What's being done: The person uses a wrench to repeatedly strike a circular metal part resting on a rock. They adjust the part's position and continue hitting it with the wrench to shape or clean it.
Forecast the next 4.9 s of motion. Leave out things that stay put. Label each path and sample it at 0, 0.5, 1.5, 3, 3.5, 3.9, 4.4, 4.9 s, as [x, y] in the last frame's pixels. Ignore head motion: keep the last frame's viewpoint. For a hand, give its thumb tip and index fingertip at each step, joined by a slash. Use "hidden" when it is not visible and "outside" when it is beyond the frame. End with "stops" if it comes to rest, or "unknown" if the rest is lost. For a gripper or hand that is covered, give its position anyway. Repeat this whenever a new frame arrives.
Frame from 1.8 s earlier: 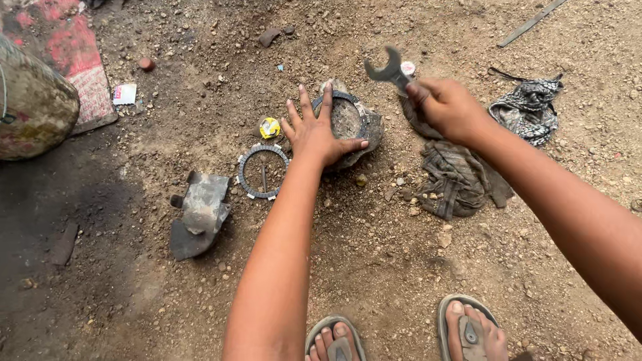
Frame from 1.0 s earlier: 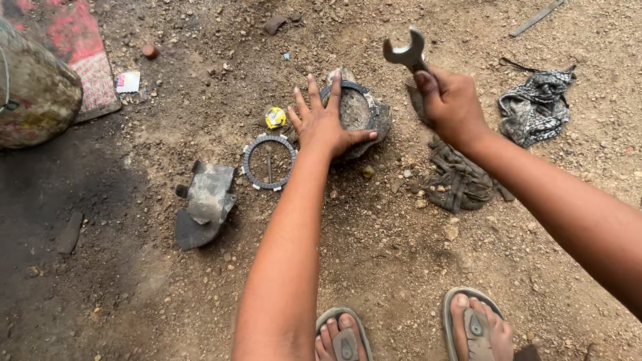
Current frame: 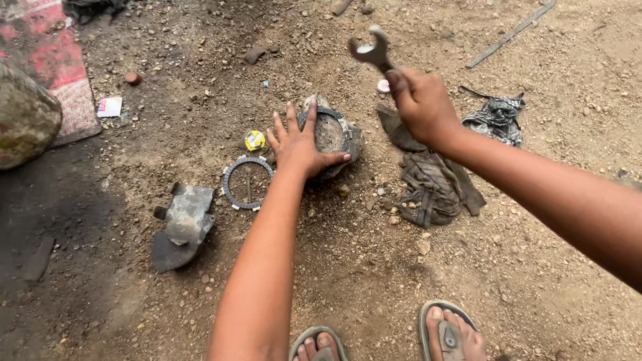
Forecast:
steel open-ended wrench: [391, 75] [380, 137] [383, 145] [412, 83] [378, 143] [374, 145] [377, 129] [419, 104]
right hand: [389, 84]/[393, 104] [373, 129]/[382, 139] [375, 146]/[389, 162] [406, 100]/[408, 116] [379, 143]/[382, 142] [372, 136]/[386, 149] [377, 139]/[385, 149] [393, 120]/[391, 140]

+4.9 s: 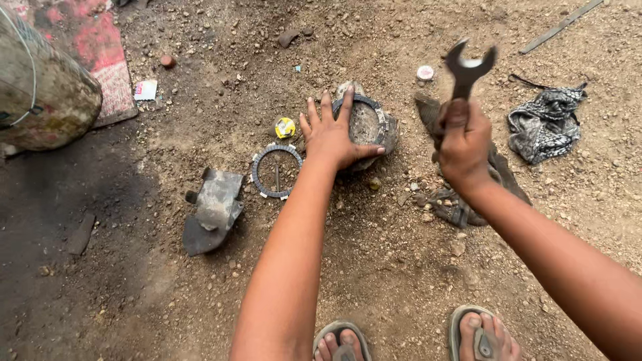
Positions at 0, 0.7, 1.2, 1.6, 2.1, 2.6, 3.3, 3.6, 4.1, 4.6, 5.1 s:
steel open-ended wrench: [458, 102] [445, 105] [457, 91] [412, 136] [425, 122] [407, 108] [407, 118] [409, 126] [406, 124] [403, 97] [405, 120]
left hand: [382, 157]/[348, 89] [382, 159]/[348, 92] [379, 156]/[347, 90] [358, 108]/[340, 97] [380, 147]/[326, 91] [360, 156]/[343, 83] [351, 164]/[349, 80] [349, 164]/[349, 82] [346, 168]/[352, 83] stops
right hand: [429, 118]/[424, 139] [435, 119]/[431, 137] [459, 86]/[447, 103] [414, 128]/[404, 133] [416, 126]/[427, 138] [395, 113]/[416, 121] [391, 126]/[408, 126] [387, 127]/[409, 131] [386, 118]/[400, 124] [388, 118]/[398, 124] [388, 125]/[408, 130]

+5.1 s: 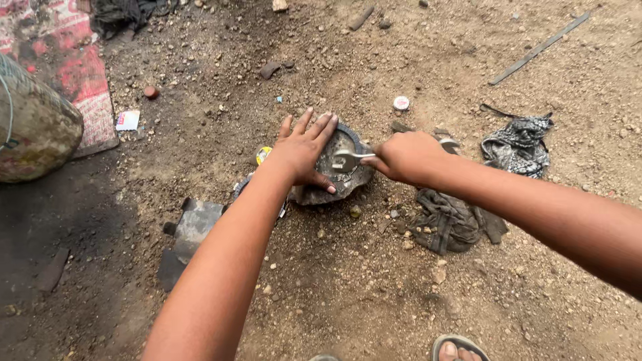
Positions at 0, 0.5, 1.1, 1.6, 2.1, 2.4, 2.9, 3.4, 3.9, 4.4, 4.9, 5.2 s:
steel open-ended wrench: [386, 154] [389, 148] [381, 128] [388, 173] [385, 178] [382, 172] [386, 134] [385, 172] [414, 130] [381, 180] [385, 135] [379, 185]
right hand: [369, 159]/[390, 163] [372, 161]/[390, 169] [373, 146]/[389, 155] [370, 167]/[390, 173] [371, 159]/[383, 168] [370, 168]/[390, 172] [374, 147]/[383, 155] [372, 163]/[395, 174] [384, 146]/[384, 161] [370, 169]/[387, 181] [382, 140]/[389, 161] [364, 179]/[380, 193]

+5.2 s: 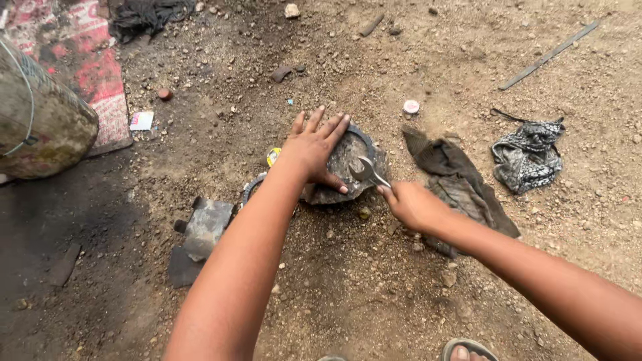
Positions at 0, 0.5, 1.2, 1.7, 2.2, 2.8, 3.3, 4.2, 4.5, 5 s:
steel open-ended wrench: [388, 188] [413, 152] [447, 200] [486, 153] [449, 115] [476, 174] [412, 72] [385, 166] [390, 154] [394, 156]
dark metal clutch ring: [347, 152] [345, 152] [360, 156] [353, 148] [354, 134] [362, 139] [348, 153] [345, 158] [351, 147] [350, 148]
left hand: [341, 201]/[344, 116] [358, 196]/[331, 119] [342, 139]/[313, 123] [370, 191]/[338, 117] [380, 160]/[335, 95] [391, 168]/[346, 107] [389, 185]/[345, 122] [365, 184]/[335, 119] [370, 176]/[337, 114] [369, 176]/[335, 115]
right hand: [373, 182]/[389, 196] [409, 152]/[405, 166] [460, 186]/[450, 180] [482, 158]/[475, 155] [444, 117]/[429, 112] [478, 172]/[468, 170] [413, 91]/[413, 94] [383, 166]/[392, 174] [390, 157]/[396, 162] [389, 156]/[395, 174]

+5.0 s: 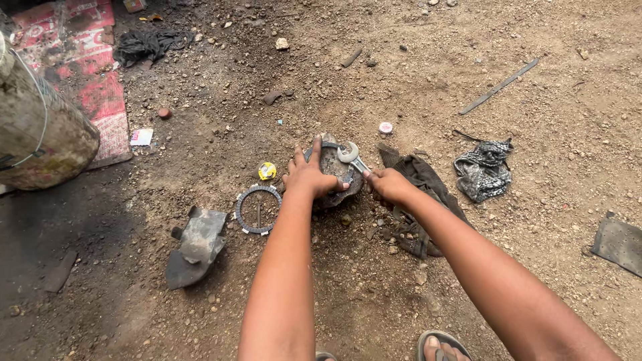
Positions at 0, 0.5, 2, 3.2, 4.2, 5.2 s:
steel open-ended wrench: [366, 172] [378, 176] [390, 144] [376, 182] [370, 183] [399, 155]
left hand: [345, 189]/[315, 136] [343, 189]/[313, 136] [343, 183]/[313, 130] [342, 187]/[313, 136] [343, 185]/[309, 135] [390, 180]/[396, 173]
right hand: [362, 172]/[368, 188] [374, 178]/[388, 190] [383, 144]/[381, 160] [367, 180]/[383, 201] [363, 181]/[378, 197] [392, 148]/[390, 155]

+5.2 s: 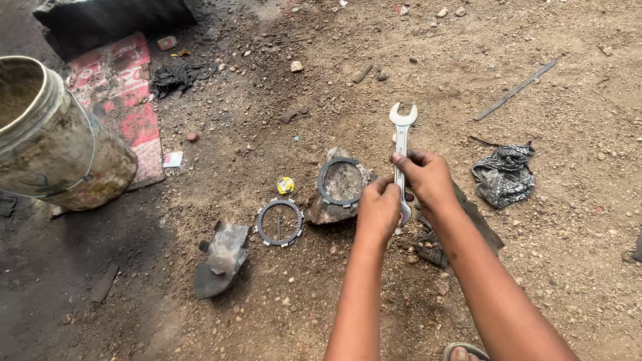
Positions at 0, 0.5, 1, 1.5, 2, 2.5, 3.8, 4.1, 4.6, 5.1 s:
steel open-ended wrench: [401, 163] [338, 175] [290, 182] [277, 186] [285, 184] [303, 212] [273, 208] [269, 220] [298, 200] [305, 200]
left hand: [393, 188]/[400, 181] [343, 183]/[352, 190] [296, 191]/[307, 199] [282, 196]/[291, 202] [290, 198]/[294, 205] [298, 220]/[298, 218] [262, 224]/[259, 219] [262, 228]/[256, 237] [292, 209]/[285, 213] [297, 204]/[289, 209]
right hand: [394, 156]/[393, 164] [366, 183]/[371, 156] [343, 202]/[344, 155] [349, 216]/[339, 159] [343, 206]/[338, 153] [335, 201]/[342, 150] [325, 205]/[333, 150] [329, 206]/[339, 153] stops

